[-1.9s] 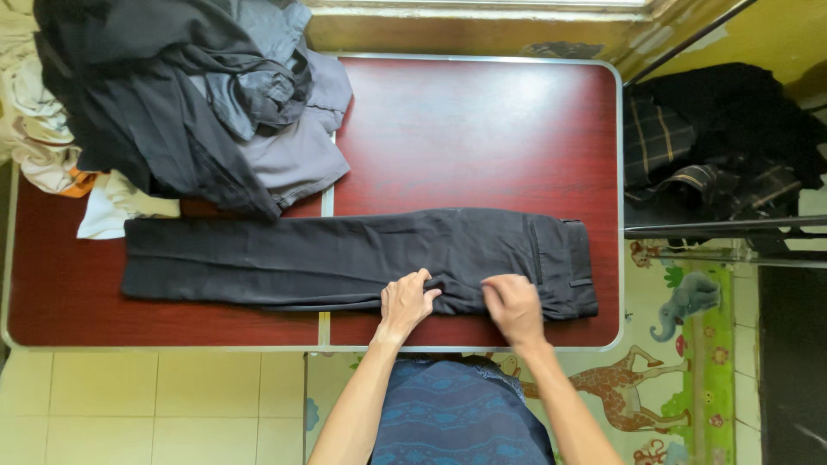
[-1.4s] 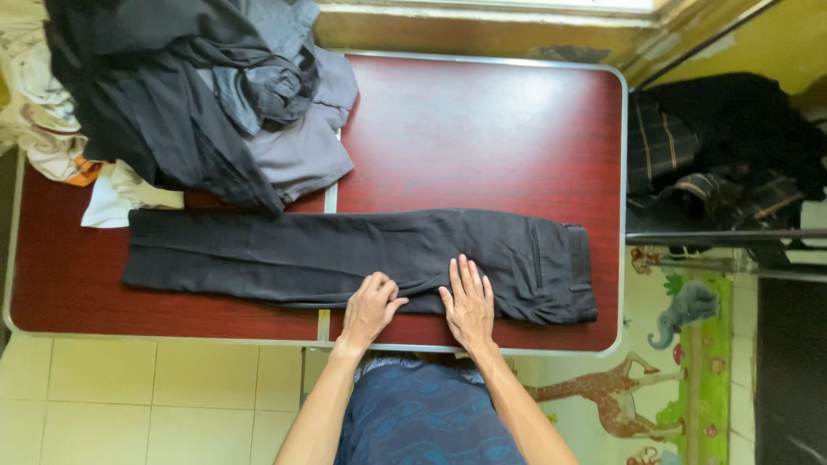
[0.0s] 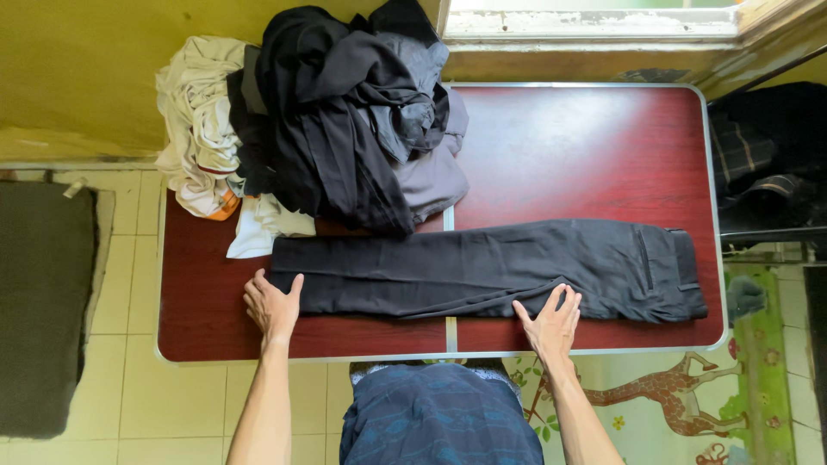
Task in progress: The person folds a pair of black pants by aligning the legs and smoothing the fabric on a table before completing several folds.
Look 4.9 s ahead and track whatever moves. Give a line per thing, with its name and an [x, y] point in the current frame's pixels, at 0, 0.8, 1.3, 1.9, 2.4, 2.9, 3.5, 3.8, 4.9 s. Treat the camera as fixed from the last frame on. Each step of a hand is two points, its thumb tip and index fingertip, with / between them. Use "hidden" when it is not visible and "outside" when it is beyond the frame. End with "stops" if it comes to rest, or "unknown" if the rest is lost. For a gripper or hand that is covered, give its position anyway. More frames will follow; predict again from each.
black pants: [498, 271] [495, 273] [549, 272] [556, 272] [558, 271] [569, 270] [579, 268] [576, 272] [576, 275]
left hand: [300, 278]/[260, 270] [301, 266]/[277, 244] [513, 275]/[499, 260] [575, 320]/[573, 303] [555, 338]/[555, 307] [537, 337]/[537, 315] [533, 296]/[536, 293] [529, 267]/[534, 245] [499, 244]/[489, 228]
right hand: [516, 305]/[562, 285] [526, 300]/[563, 290] [548, 302]/[557, 290] [574, 277]/[566, 269] [594, 269]/[584, 262] [664, 279]/[659, 266] [662, 250]/[664, 238] [649, 253]/[664, 237] [656, 245]/[658, 231]

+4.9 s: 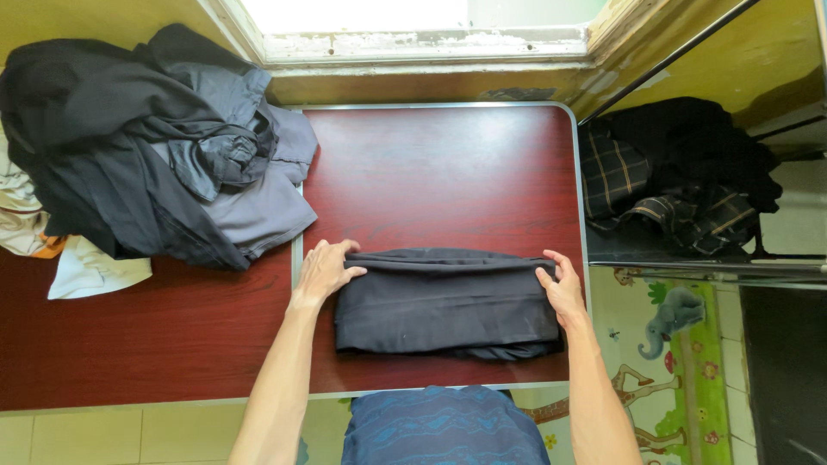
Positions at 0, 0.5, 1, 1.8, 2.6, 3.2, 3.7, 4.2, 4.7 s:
black pants: [447, 304] [447, 305] [445, 307] [444, 299] [430, 302] stops
left hand: [362, 271]/[353, 254] [361, 277]/[350, 265] [357, 272]/[344, 258] [365, 318]/[339, 311] [353, 335]/[330, 309] [346, 340]/[324, 299] [366, 315]/[356, 274] [407, 313]/[398, 277] [400, 301]/[396, 266]
right hand: [536, 270]/[541, 255] [536, 270]/[544, 254] [537, 272]/[548, 259] [531, 282]/[558, 258] [360, 274]/[357, 262] [354, 268]/[354, 260] [441, 297]/[451, 266] [451, 301]/[461, 272] [483, 304]/[498, 273]

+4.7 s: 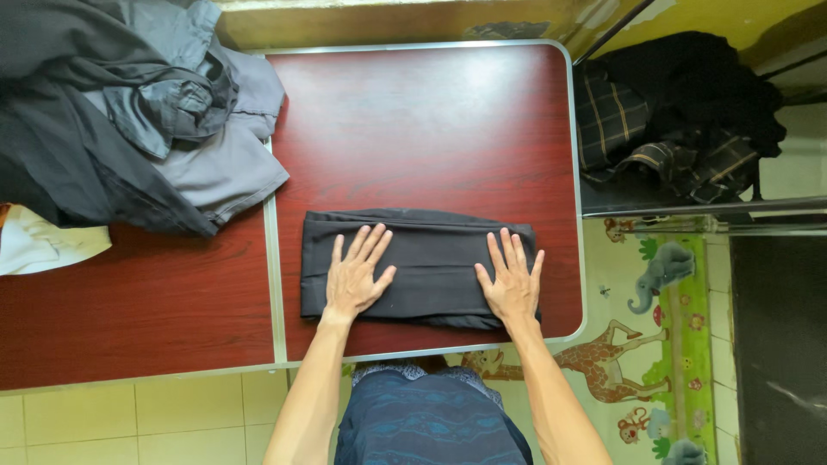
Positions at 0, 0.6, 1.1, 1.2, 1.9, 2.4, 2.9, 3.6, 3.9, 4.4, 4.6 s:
left hand: [392, 267]/[386, 230] [378, 283]/[384, 249] [378, 278]/[369, 241] [377, 275]/[366, 238] [364, 273]/[356, 240] [341, 269]/[318, 246] [329, 269]/[300, 258] [355, 270]/[345, 259] [359, 263]/[351, 252] [360, 261]/[352, 249] [362, 257]/[353, 245]
right hand: [479, 267]/[494, 235] [434, 262]/[444, 233] [480, 254]/[492, 222] [507, 250]/[523, 220] [473, 276]/[478, 247] [405, 281]/[413, 246] [418, 320]/[416, 233] [411, 310]/[404, 219] [409, 305]/[398, 229] [393, 298]/[380, 241] [382, 299]/[375, 255]

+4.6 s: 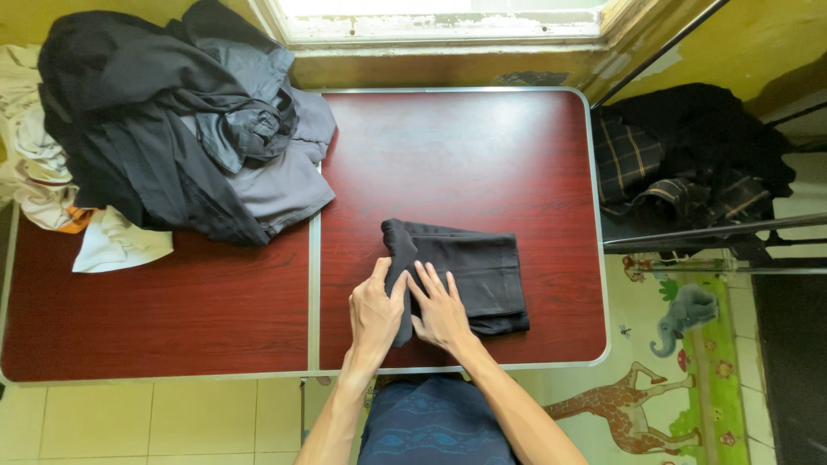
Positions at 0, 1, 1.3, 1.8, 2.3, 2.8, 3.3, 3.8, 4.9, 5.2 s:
black pants: [452, 280] [442, 279] [440, 277] [436, 280] [436, 274] [433, 273] [434, 281] [435, 278] [437, 293] [437, 293]
left hand: [405, 272]/[397, 261] [491, 279]/[483, 266] [479, 293]/[479, 280] [464, 315]/[461, 278] [447, 295]/[447, 266] [433, 282]/[426, 231] [426, 317]/[396, 276] [407, 279]/[385, 242] [411, 269]/[405, 236] [423, 292]/[419, 260]
right hand: [414, 318]/[409, 275] [486, 289]/[495, 267] [490, 278]/[499, 258] [485, 272]/[494, 256] [456, 283]/[457, 252] [444, 278]/[441, 242] [438, 274]/[446, 232] [467, 284]/[485, 260] [461, 251]/[464, 237] [433, 284]/[433, 256]

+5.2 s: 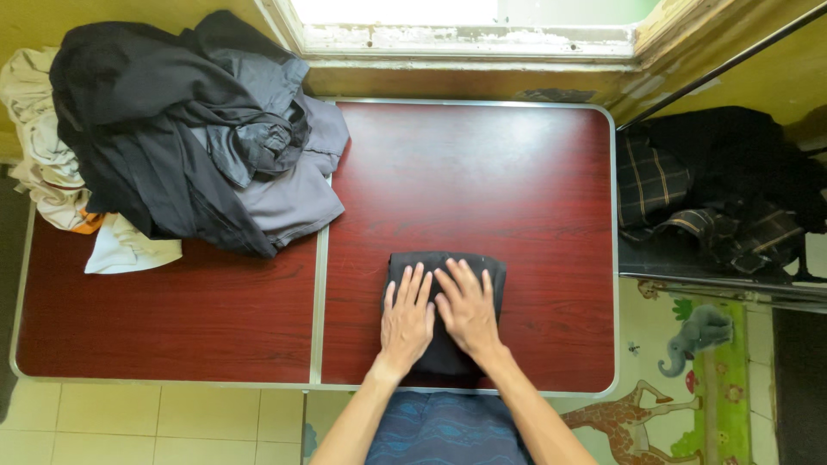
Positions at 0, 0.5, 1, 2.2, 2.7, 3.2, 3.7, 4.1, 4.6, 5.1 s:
black pants: [443, 313] [443, 315] [446, 314] [449, 287] [448, 287] [451, 288] [452, 291] [449, 289] [437, 299] [432, 306]
left hand: [429, 308]/[427, 276] [416, 317]/[395, 282] [412, 304]/[387, 275] [433, 301]/[432, 262] [445, 297]/[440, 255] [433, 263]/[415, 230] [440, 300]/[435, 267] [411, 306]/[399, 275] [389, 291]/[379, 269] [399, 335]/[364, 308]
right hand: [440, 300]/[441, 272] [465, 315]/[479, 283] [478, 304]/[487, 288] [485, 288]/[474, 272] [466, 269]/[495, 238] [473, 270]/[482, 247] [447, 298]/[449, 267] [492, 300]/[511, 272] [469, 322]/[512, 292] [472, 287]/[492, 267]

